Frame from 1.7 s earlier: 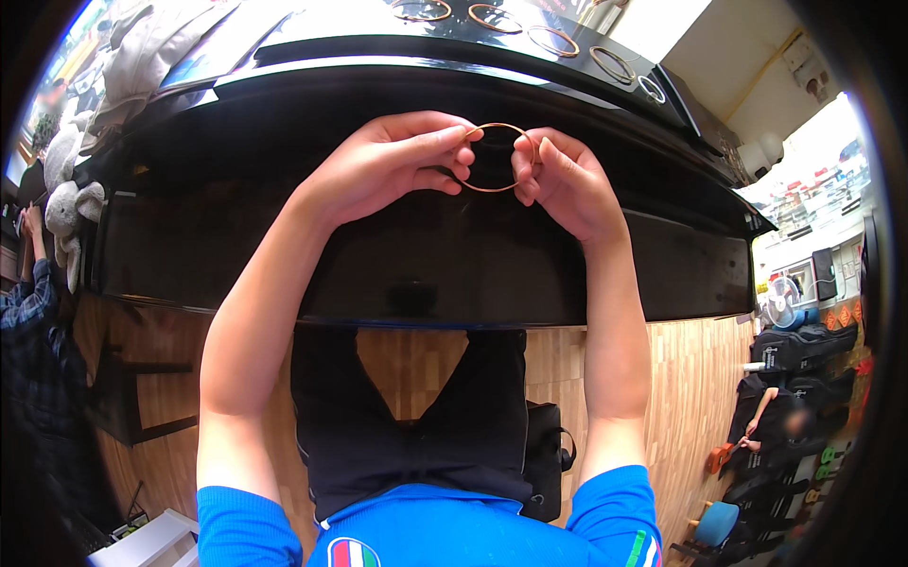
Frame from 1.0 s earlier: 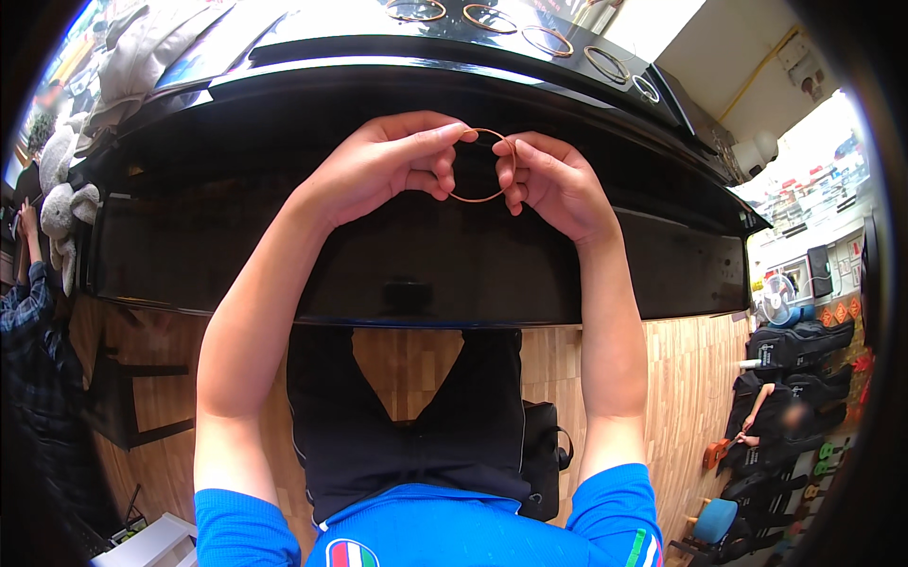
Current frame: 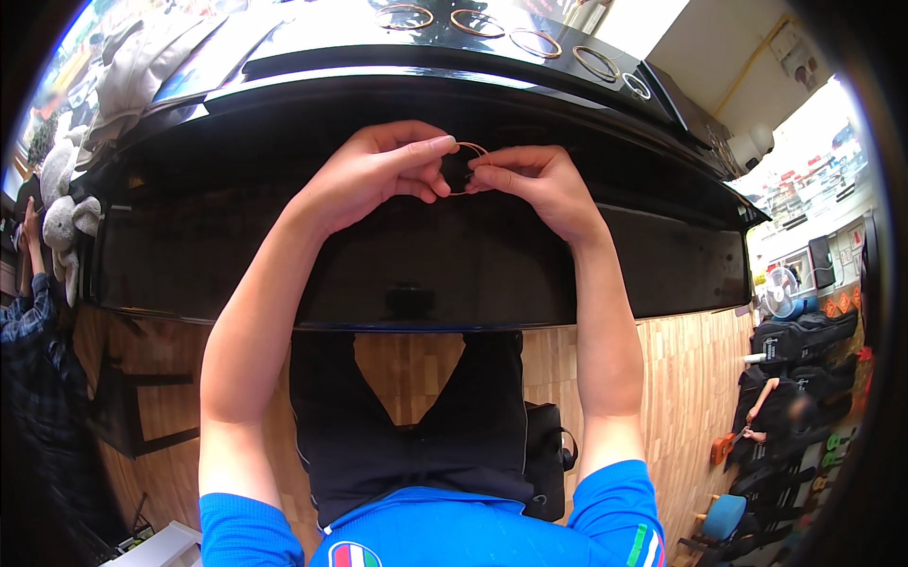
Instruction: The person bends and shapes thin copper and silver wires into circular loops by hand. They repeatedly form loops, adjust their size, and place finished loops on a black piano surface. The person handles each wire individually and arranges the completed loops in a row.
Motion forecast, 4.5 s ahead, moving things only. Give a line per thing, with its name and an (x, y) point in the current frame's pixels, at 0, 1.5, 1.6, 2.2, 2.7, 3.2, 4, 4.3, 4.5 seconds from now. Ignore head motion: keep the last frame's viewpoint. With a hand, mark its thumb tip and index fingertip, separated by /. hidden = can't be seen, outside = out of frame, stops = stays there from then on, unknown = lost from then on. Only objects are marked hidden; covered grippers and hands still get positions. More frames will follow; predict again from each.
coiled copper wire string: (457, 169) (471, 179) (468, 179) (477, 180) (473, 183) (467, 183) (467, 177) (471, 181) (470, 186)
left hand: (444, 139)/(455, 149) (452, 174)/(459, 158) (453, 172)/(458, 154) (453, 161)/(464, 159) (462, 186)/(465, 175) (454, 166)/(444, 158) (461, 154)/(458, 125) (461, 163)/(461, 114) (461, 160)/(460, 114)
right hand: (484, 173)/(473, 160) (508, 164)/(492, 166) (506, 167)/(490, 170) (519, 149)/(498, 177) (495, 172)/(493, 178) (503, 158)/(486, 169) (518, 157)/(500, 160) (519, 161)/(503, 165) (522, 172)/(508, 176)

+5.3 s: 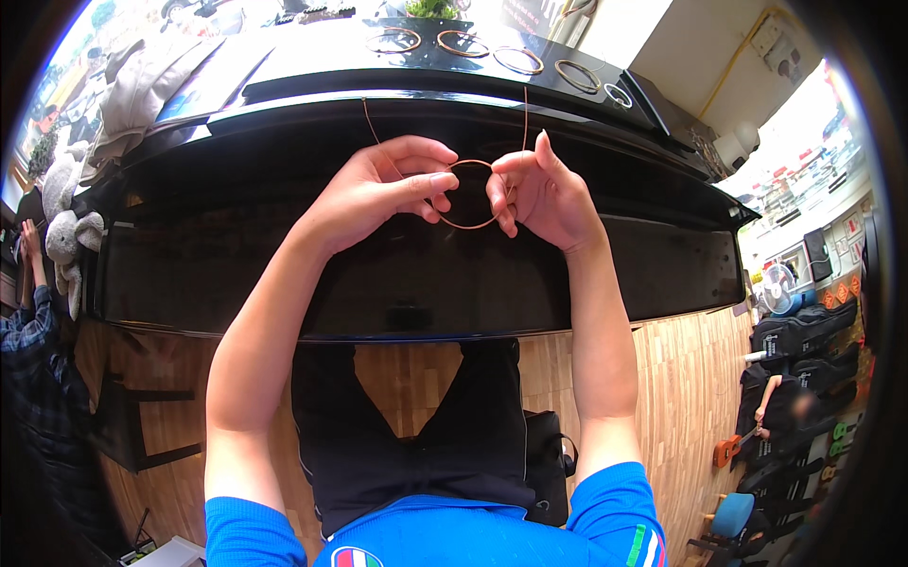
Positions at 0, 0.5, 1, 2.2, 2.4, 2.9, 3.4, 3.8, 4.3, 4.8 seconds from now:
coiled copper wire string: (468, 194) (468, 196) (461, 198) (452, 185) (453, 193) (460, 191) (456, 190) (449, 189) (459, 201) (465, 227)
left hand: (448, 179)/(452, 159) (448, 178)/(453, 170) (462, 205)/(458, 189) (444, 159)/(436, 162) (449, 168)/(441, 172) (445, 161)/(444, 167) (439, 162)/(448, 154) (443, 165)/(449, 160) (445, 171)/(452, 166) (457, 199)/(463, 199)
right hand: (544, 137)/(494, 172) (504, 169)/(486, 194) (476, 173)/(479, 190) (516, 179)/(495, 167) (505, 191)/(480, 171) (528, 163)/(495, 166) (520, 170)/(516, 184) (487, 190)/(491, 200) (485, 183)/(489, 178) (482, 185)/(474, 156)

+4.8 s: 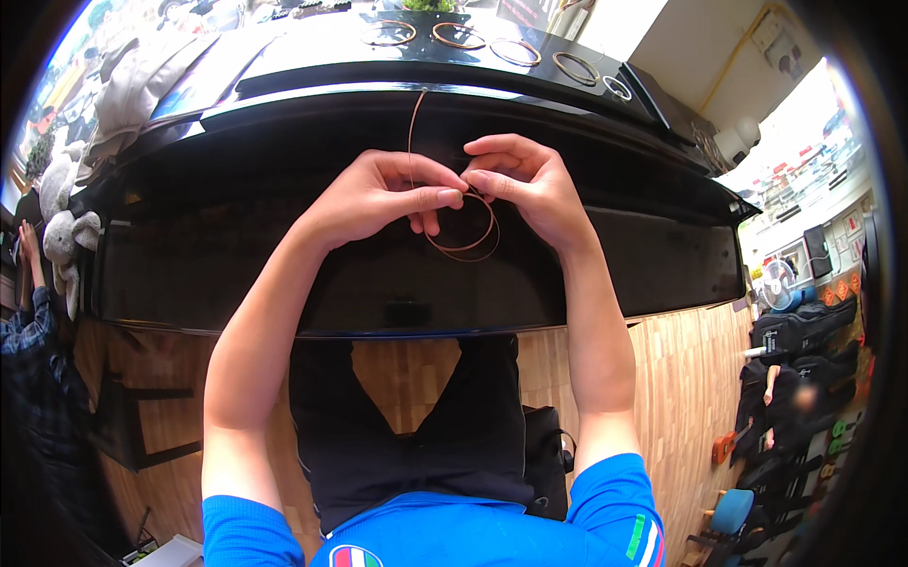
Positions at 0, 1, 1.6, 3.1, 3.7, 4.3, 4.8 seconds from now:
coiled copper wire string: (461, 221) (445, 202) (476, 163) (456, 206) (442, 223) (492, 179) (507, 191)
left hand: (452, 193)/(459, 192) (434, 161)/(449, 163) (417, 148)/(454, 143) (437, 186)/(449, 170) (444, 194)/(448, 173) (382, 131)/(421, 103) (427, 201)/(447, 175)
right hand: (478, 178)/(469, 149) (476, 184)/(465, 180) (518, 141)/(497, 149) (487, 164)/(470, 176) (472, 180)/(461, 194) (551, 127)/(523, 132) (559, 126)/(533, 129)

